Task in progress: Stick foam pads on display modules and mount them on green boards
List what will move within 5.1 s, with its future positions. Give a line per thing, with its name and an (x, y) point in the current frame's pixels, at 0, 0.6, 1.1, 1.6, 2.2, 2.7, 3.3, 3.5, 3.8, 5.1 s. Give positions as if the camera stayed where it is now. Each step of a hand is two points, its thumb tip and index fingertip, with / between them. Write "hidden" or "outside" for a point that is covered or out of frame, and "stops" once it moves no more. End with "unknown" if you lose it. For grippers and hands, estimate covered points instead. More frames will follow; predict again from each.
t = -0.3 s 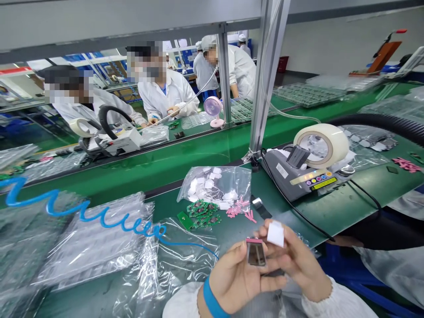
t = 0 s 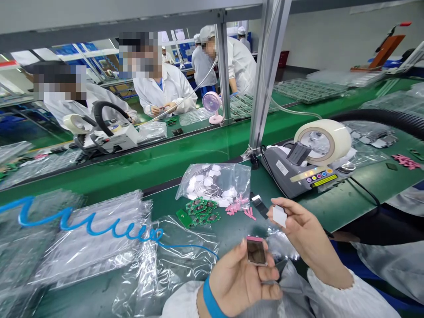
display module with pink strip: (256, 251) hidden hidden hidden (281, 253) (279, 250) (261, 242) (258, 242) (244, 251) (209, 247)
white foam pad: (280, 216) (261, 265) (257, 267) (269, 275) (278, 253) (279, 261) (261, 252) (259, 252) (242, 263) (207, 245)
left hand: (245, 239)/(268, 249) (252, 238)/(270, 274) (255, 254)/(266, 260) (261, 256)/(283, 269) (283, 262)/(283, 259) (273, 244)/(274, 249) (255, 236)/(257, 244) (253, 237)/(251, 247) (239, 252)/(234, 257) (210, 250)/(201, 224)
right hand: (285, 217)/(275, 203) (270, 275)/(259, 273) (263, 280)/(255, 273) (288, 288)/(261, 252) (297, 238)/(294, 232) (328, 188)/(324, 194) (269, 238)/(273, 250) (264, 235)/(268, 244) (235, 248)/(242, 247) (240, 251)/(236, 236)

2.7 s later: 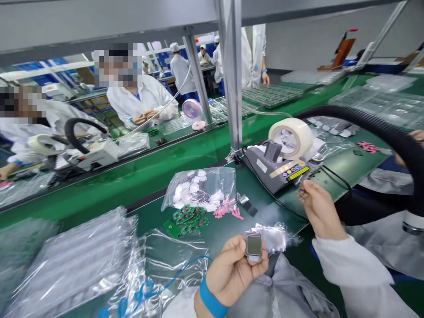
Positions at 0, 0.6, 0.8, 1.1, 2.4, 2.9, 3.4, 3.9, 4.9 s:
display module with pink strip: (254, 246) (239, 241) (237, 242) (225, 253) (191, 255) (189, 252) (194, 253) hidden hidden
white foam pad: (254, 257) (240, 251) (238, 251) (224, 265) (189, 253) (187, 251) (191, 252) hidden hidden
green circuit board: hidden hidden hidden hidden (222, 248) (219, 244) (231, 231) (211, 264) (222, 230)
left hand: (248, 242)/(251, 246) (234, 237)/(236, 244) (231, 237)/(231, 248) (219, 255)/(216, 261) (192, 258)/(183, 233) (190, 254)/(183, 233) (197, 261)/(191, 241) (220, 273)/(210, 243) (222, 234)/(208, 202)
right hand: (300, 180)/(298, 186) (244, 236)/(250, 247) (242, 234)/(247, 242) (216, 251)/(226, 249) (230, 254)/(224, 239) (231, 236)/(223, 223) (236, 236)/(234, 230) (227, 266)/(205, 265) (234, 237)/(224, 222)

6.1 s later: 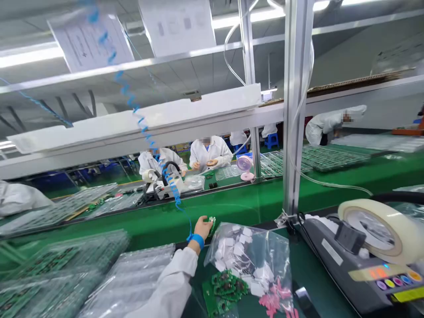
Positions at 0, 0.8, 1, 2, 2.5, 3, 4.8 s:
green circuit board: (211, 223) (185, 233) (185, 233) (185, 233) (185, 233) (185, 233) hidden
left hand: (216, 219)/(215, 217) (197, 202)/(196, 199) (189, 243)/(192, 239) outside unknown

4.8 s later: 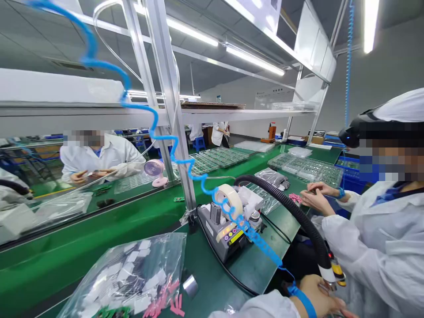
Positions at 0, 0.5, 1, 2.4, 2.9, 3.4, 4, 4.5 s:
clear plastic display frame: (328, 287) (257, 310) outside hidden outside outside outside outside
left hand: (347, 294)/(337, 291) (260, 301)/(265, 305) outside unknown

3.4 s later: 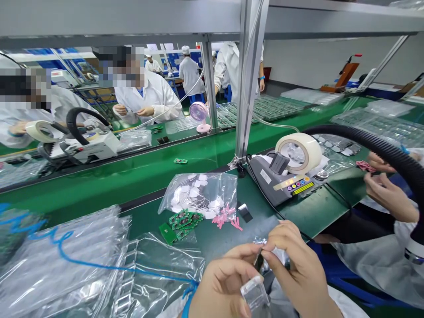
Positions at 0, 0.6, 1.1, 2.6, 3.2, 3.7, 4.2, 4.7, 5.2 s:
clear plastic display frame: (255, 295) (258, 298) (260, 296) hidden hidden hidden hidden (241, 282) (250, 317)
dark display glass: (259, 261) (259, 262) (261, 259) (257, 260) (261, 264) (263, 268) (264, 269) (252, 255) (256, 271)
left hand: outside/(259, 285) outside/(262, 283) outside/(264, 280) (268, 300)/(264, 253) (265, 317)/(271, 280) outside/(280, 294) outside/(281, 293) (233, 277)/(252, 270) outside/(259, 302)
right hand: (265, 248)/(268, 257) (268, 250)/(266, 259) (269, 250)/(269, 261) (257, 249)/(255, 253) (258, 252)/(256, 257) (259, 254)/(260, 260) (260, 255)/(259, 259) (272, 262)/(274, 274) (266, 269)/(271, 275)

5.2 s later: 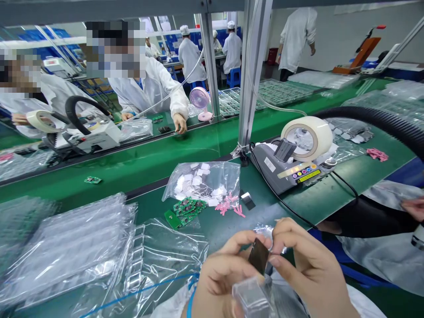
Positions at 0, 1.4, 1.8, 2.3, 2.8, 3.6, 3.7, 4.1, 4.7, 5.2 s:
clear plastic display frame: (252, 299) hidden (252, 266) (260, 270) (261, 269) (251, 248) (243, 243) (241, 241) (242, 241) (244, 263)
dark display glass: (259, 255) (264, 257) (251, 237) (254, 240) (254, 239) (252, 232) (242, 227) (237, 222) (236, 221) (250, 237)
left hand: outside/(262, 285) (270, 294)/(266, 251) (250, 283)/(260, 258) (263, 293)/(267, 260) (261, 284)/(265, 256) (246, 260)/(252, 241) (238, 246)/(248, 233) (241, 246)/(246, 234) (241, 247)/(249, 235) (236, 261)/(249, 253)
right hand: (269, 253)/(273, 259) (267, 242)/(266, 253) (291, 247)/(292, 266) (260, 230)/(262, 243) (258, 232)/(253, 233) (273, 233)/(274, 245) (277, 225)/(278, 237) (247, 215)/(251, 223) (270, 219)/(269, 229) (256, 257)/(247, 231)

